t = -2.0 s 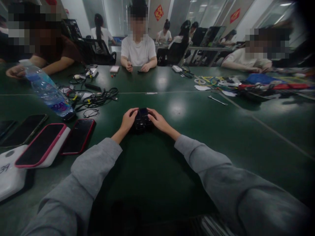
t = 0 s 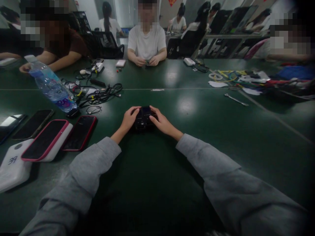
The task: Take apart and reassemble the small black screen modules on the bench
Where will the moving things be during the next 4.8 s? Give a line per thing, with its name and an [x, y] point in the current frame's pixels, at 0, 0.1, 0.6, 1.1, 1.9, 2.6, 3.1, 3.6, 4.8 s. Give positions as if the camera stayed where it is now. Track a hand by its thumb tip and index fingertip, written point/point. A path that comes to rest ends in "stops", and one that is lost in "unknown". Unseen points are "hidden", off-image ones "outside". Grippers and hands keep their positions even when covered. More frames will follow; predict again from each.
black module casing: [147, 117] [147, 118] [147, 118] [146, 120] [147, 119] [150, 119] [150, 117] [155, 111] [170, 110]
right hand: [150, 117]/[149, 106] [150, 117]/[149, 106] [151, 118]/[149, 106] [146, 127]/[143, 112] [146, 126]/[142, 114] [149, 125]/[145, 115] [149, 126]/[146, 113] [155, 120]/[154, 106] [152, 124]/[144, 116]

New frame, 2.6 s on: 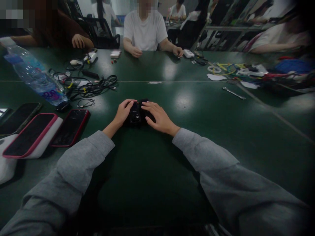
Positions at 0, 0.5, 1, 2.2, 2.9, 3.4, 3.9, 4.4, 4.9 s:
black module casing: [145, 111] [146, 110] [150, 103] [168, 101] stops
black module casing: [135, 113] [135, 114] [135, 114] [135, 114] [135, 114] [133, 113] [133, 109] [143, 108] [140, 112]
circuit board module with screen: hidden hidden [144, 110] [145, 107] [158, 105] stops
right hand: [145, 119]/[140, 108] [145, 120]/[141, 105] [151, 113]/[149, 97] [147, 117]/[139, 108] [151, 112]/[152, 102] [128, 127]/[130, 108] [137, 119]/[136, 101] [144, 116]/[142, 103] [145, 114]/[140, 106]

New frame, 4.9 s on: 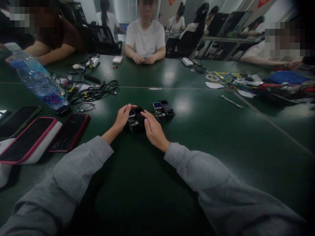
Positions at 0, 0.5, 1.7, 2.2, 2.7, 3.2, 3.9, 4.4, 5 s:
left hand: [131, 104]/[136, 107] [134, 105]/[139, 109] [131, 105]/[136, 109] [132, 105]/[136, 109] [131, 105]/[136, 109] [131, 105]/[136, 109] [133, 121]/[133, 109] stops
right hand: [145, 120]/[140, 112] [146, 129]/[143, 120] [142, 133]/[141, 122] stops

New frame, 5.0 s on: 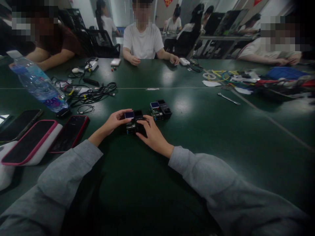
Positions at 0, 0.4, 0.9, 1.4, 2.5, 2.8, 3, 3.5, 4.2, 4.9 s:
black module casing: [165, 109] [165, 109] [165, 109] [165, 109] [165, 109] [165, 109] [165, 109] [163, 109] [161, 109] [155, 109]
black module casing: [139, 121] [139, 121] [139, 121] [140, 121] [139, 120] [138, 119] [138, 119] [137, 121] [140, 114] [140, 114]
circuit board module with screen: [156, 110] [156, 110] [156, 110] [156, 110] [156, 110] [156, 110] [156, 110] [155, 110] [153, 111] [148, 111]
circuit board module with screen: [130, 122] [130, 122] [130, 122] [130, 122] [129, 120] [129, 120] [128, 119] [128, 122] [132, 114] [131, 113]
left hand: [131, 120]/[132, 110] [131, 120]/[132, 110] [131, 119]/[132, 110] [131, 119]/[132, 110] [129, 109]/[132, 105] [129, 110]/[130, 105] [128, 114]/[129, 107] [137, 135]/[137, 116] [140, 126]/[143, 111] [141, 125]/[142, 111]
right hand: [138, 134]/[138, 122] [139, 134]/[138, 122] [139, 134]/[138, 122] [139, 134]/[138, 122] [139, 135]/[135, 120] [139, 135]/[135, 120] [139, 135]/[135, 120] [161, 119]/[161, 110] [157, 113]/[156, 106] [151, 114]/[151, 107]

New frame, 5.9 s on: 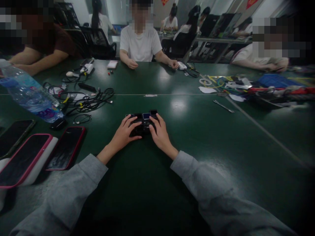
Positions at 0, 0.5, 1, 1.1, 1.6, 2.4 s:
left hand: [139, 137]/[141, 123] [139, 137]/[142, 123] [139, 137]/[142, 123] [139, 137]/[142, 123] [137, 132]/[137, 121] [123, 120]/[123, 117]
right hand: [151, 126]/[150, 118] [159, 126]/[154, 120] [160, 127]/[155, 121] [160, 127]/[155, 121] [160, 125]/[157, 120] [167, 123]/[165, 120]

